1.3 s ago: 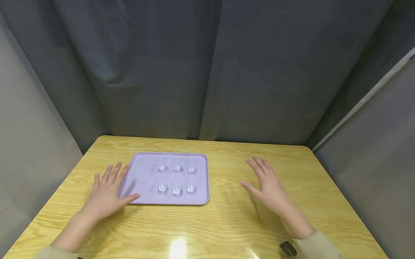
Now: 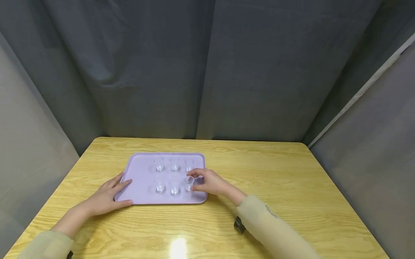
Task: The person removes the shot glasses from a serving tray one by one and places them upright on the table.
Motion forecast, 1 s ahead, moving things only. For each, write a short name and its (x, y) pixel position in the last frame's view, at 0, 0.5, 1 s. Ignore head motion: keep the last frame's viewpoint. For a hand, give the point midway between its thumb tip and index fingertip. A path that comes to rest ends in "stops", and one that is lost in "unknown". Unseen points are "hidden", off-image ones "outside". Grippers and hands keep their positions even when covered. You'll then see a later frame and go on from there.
clear shot glass: hidden (189, 184) (204, 176)

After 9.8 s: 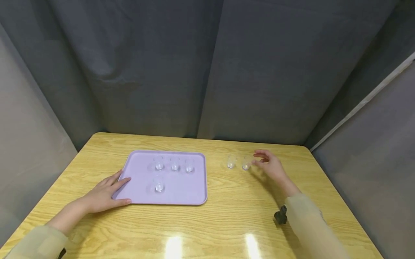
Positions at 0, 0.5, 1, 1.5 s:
right hand: (258, 155) (252, 149) (231, 153) (206, 159)

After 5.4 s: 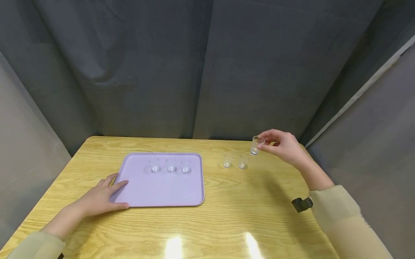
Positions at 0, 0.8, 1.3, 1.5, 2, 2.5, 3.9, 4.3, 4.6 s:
clear shot glass: hidden (264, 158) (259, 164) stops

